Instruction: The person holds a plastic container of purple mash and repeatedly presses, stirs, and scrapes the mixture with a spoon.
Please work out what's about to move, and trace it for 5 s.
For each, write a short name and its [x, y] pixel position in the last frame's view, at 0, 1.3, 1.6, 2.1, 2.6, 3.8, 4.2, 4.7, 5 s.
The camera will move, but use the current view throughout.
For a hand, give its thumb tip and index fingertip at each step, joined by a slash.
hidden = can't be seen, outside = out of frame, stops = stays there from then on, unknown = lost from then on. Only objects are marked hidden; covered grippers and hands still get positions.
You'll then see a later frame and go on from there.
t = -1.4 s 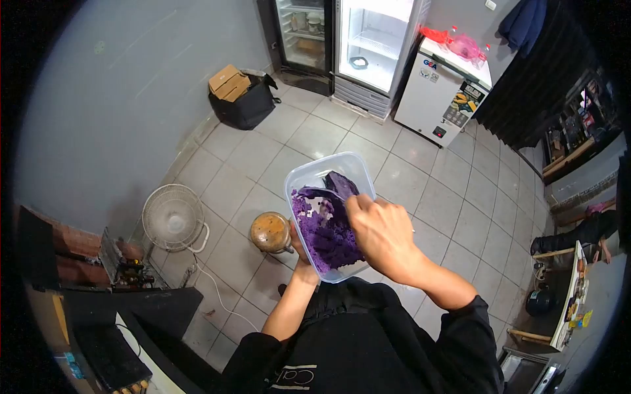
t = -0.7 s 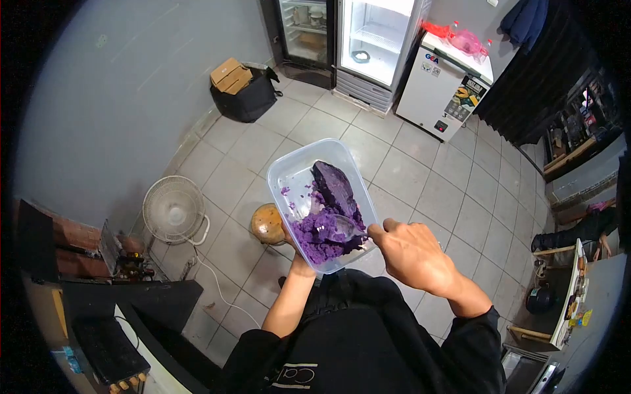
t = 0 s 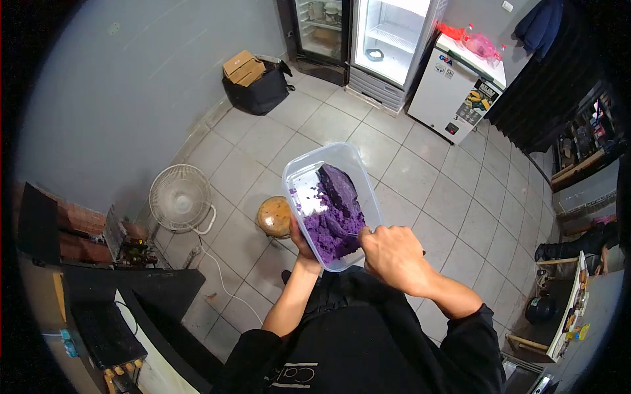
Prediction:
clear plastic container of purple mash: [332, 206] [346, 195] [343, 196] [339, 197] [339, 198] [349, 202] [355, 202] [362, 204] [361, 205]
metal spoon: [359, 239] [379, 246] [366, 238] [367, 236] [362, 223] [366, 194] [375, 198] [370, 214] [366, 218]
left hand: [283, 214]/[324, 189] [311, 211]/[351, 200] unknown
right hand: [374, 251]/[375, 243] [392, 249]/[402, 249] [378, 244]/[380, 243] [378, 234]/[387, 236] [373, 231]/[376, 231] [390, 219]/[387, 209] [391, 214]/[390, 209] [385, 232]/[382, 221] [376, 233]/[378, 233]

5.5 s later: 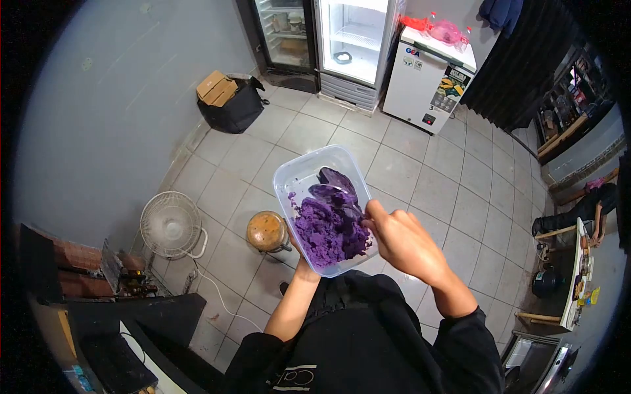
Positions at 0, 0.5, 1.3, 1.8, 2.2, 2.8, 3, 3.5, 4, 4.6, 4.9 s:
clear plastic container of purple mash: [326, 210] [321, 207] [311, 208] [315, 207] [317, 199] [313, 203] [313, 205] [312, 206] [302, 208] stops
metal spoon: [357, 208] [361, 258] [344, 213] [322, 222] [329, 248] [312, 240] [313, 248] [324, 249] [326, 222] [319, 234] [320, 219]
left hand: [309, 224]/[335, 205] [311, 229]/[336, 212] [301, 222]/[323, 205] [276, 214]/[314, 193] [279, 214]/[314, 192] [314, 236]/[324, 224] [311, 234]/[322, 221] [304, 225]/[318, 209] [288, 223]/[308, 202] [278, 232]/[306, 212] [272, 222]/[301, 205]
right hand: [370, 224]/[382, 225] [389, 266]/[388, 264] [368, 226]/[368, 220] [341, 231]/[341, 225] [349, 255]/[349, 248] [326, 254]/[329, 247] [331, 256]/[333, 249] [356, 262]/[342, 248] [357, 232]/[343, 222] [339, 236]/[335, 232] [331, 221]/[338, 222]

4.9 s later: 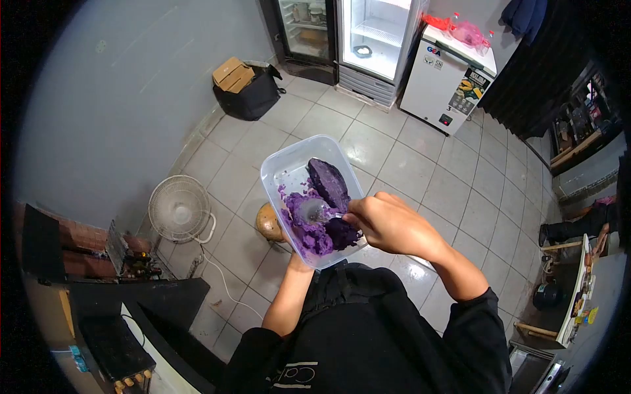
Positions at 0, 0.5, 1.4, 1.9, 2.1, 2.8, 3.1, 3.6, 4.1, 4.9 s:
clear plastic container of purple mash: [314, 201] [317, 201] [322, 201] [328, 206] [332, 201] [320, 199] [313, 197] [314, 199] [315, 202] [315, 204]
metal spoon: [338, 215] [352, 230] [315, 253] [323, 231] [314, 246] [324, 240] [340, 233] [329, 239] [330, 242] [330, 205]
right hand: [349, 218]/[356, 219] [372, 236]/[370, 231] [333, 261]/[339, 252] [339, 240]/[343, 235] [336, 255]/[341, 247] [338, 248]/[342, 241] [368, 245]/[365, 236] [347, 241]/[346, 237] [351, 243]/[350, 239] [338, 207]/[346, 210]

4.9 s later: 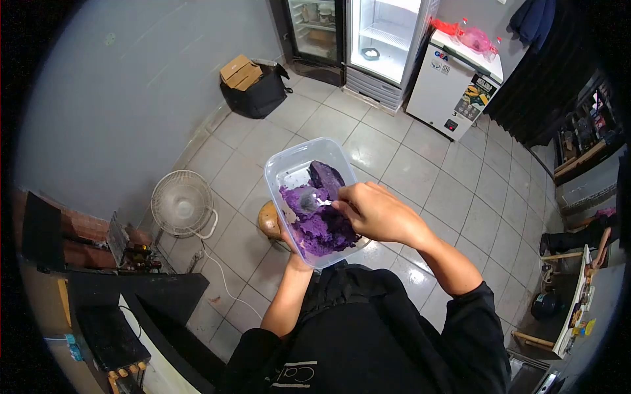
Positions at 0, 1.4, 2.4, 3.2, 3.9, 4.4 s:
metal spoon: [331, 203] [337, 242] [330, 242] [333, 229] [349, 211] [342, 223]
left hand: [289, 210]/[319, 192] [294, 212]/[321, 195] [308, 209]/[326, 193] [283, 205]/[314, 186] [286, 204]/[315, 182] [280, 205]/[308, 181]
right hand: [340, 206]/[347, 209] [357, 251]/[357, 244] [345, 249]/[348, 242] [350, 236]/[353, 230] [370, 219]/[372, 216] [359, 236]/[359, 229]

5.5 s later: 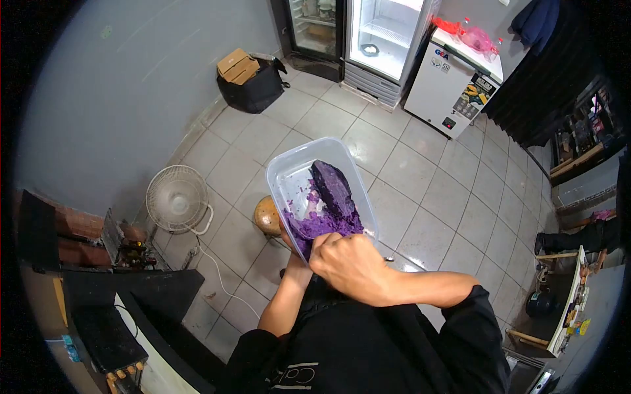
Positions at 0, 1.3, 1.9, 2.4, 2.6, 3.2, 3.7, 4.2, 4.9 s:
metal spoon: [312, 245] [355, 242] [331, 238] [338, 211] [334, 212] [333, 208] [337, 189] [329, 216] [348, 233]
left hand: [309, 222]/[322, 210] [310, 219]/[336, 212] [290, 218]/[326, 207] [288, 217]/[331, 198] [290, 217]/[330, 196] [283, 211]/[315, 193] [289, 229]/[315, 190] [288, 207]/[318, 191] [276, 216]/[314, 192]
right hand: [330, 256]/[334, 250] [384, 249]/[376, 241] [349, 243]/[349, 240] [349, 218]/[348, 209] [352, 222]/[344, 210] [358, 220]/[353, 209] [363, 208]/[359, 197] [352, 230]/[350, 222] [372, 239]/[369, 238]

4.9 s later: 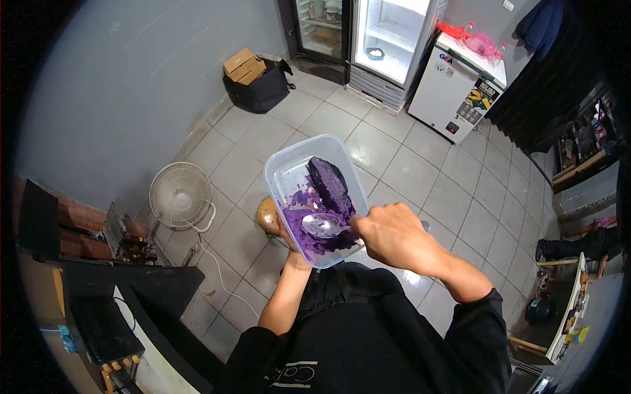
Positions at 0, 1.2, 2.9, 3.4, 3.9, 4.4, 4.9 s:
metal spoon: [347, 228] [334, 234] [320, 230] [345, 224] [332, 238] [346, 222] [339, 224]
right hand: [371, 235]/[368, 233] [355, 251]/[346, 236] [334, 239]/[335, 232] [364, 231]/[359, 226] [350, 246]/[346, 238] [355, 221]/[360, 221] [349, 223]/[355, 225]

